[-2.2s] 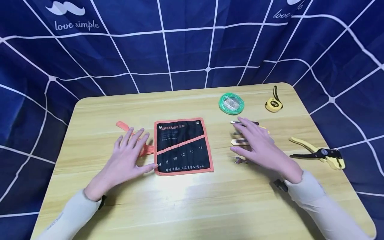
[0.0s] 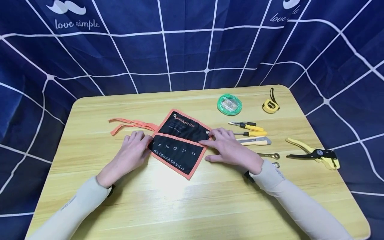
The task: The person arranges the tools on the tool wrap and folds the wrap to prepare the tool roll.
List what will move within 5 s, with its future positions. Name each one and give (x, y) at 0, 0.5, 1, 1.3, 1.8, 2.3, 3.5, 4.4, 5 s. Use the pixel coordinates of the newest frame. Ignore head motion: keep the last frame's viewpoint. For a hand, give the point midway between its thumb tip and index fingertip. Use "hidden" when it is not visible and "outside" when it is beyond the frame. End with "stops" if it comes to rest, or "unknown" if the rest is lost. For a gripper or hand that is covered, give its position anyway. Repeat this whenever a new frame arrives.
left hand: (154, 147) (158, 143) (165, 146) stops
right hand: (208, 151) (207, 155) (210, 147) (211, 148) (213, 150) (230, 144) (265, 142) stops

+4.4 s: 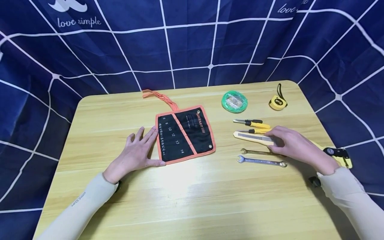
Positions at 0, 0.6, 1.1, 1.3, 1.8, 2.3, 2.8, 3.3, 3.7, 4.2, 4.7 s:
yellow and gray utility knife: (254, 138) (251, 135) (239, 133) (233, 135) (224, 141) (216, 145) (210, 146) (202, 147) stops
right hand: (274, 142) (272, 140) (259, 139) (253, 139) (242, 144) (236, 146) (228, 147) (218, 147) (214, 147) (212, 148) (207, 148)

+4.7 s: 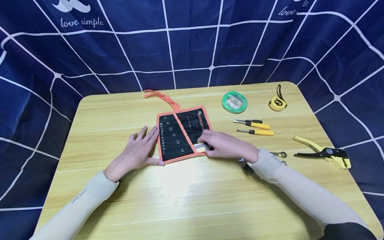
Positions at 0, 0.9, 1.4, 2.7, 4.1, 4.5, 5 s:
silver wrench: (241, 160) (241, 160) (241, 160) (265, 162) (242, 163) (231, 158) (222, 143)
right hand: (209, 148) (218, 143) (242, 144) (283, 165) (260, 162) (250, 154) (241, 141)

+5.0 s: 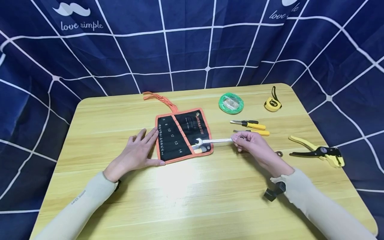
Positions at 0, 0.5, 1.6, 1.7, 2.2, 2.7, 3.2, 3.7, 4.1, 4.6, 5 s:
silver wrench: (218, 141) (214, 137) (200, 138) (199, 137) (197, 138) stops
right hand: (238, 141) (232, 137) (213, 136) (212, 137) (210, 138) (207, 137) (203, 138) (206, 137) (204, 134) (208, 135) (220, 131)

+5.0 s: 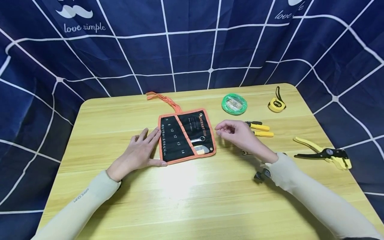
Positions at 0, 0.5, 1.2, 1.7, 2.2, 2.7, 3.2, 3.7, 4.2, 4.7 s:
gold wrench: (245, 153) (245, 153) (245, 153) (245, 153) (272, 157) (275, 159) (278, 149) (277, 152) (274, 154) (272, 144)
right hand: (223, 132) (243, 135) (274, 141) (283, 149) (282, 154) (283, 155) (284, 155) (283, 157) (282, 159) (279, 153)

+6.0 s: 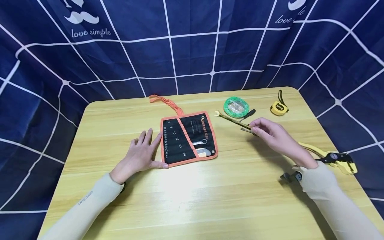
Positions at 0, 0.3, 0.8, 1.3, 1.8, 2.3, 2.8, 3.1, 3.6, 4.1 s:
gold wrench: (235, 122) (227, 128) (214, 128) (210, 133) (206, 133) (204, 134) (201, 135) (199, 135) (197, 135) (196, 136)
right hand: (257, 129) (250, 128) (237, 125) (230, 128) (226, 127) (223, 129) (216, 134) (214, 133) (208, 135) (207, 134)

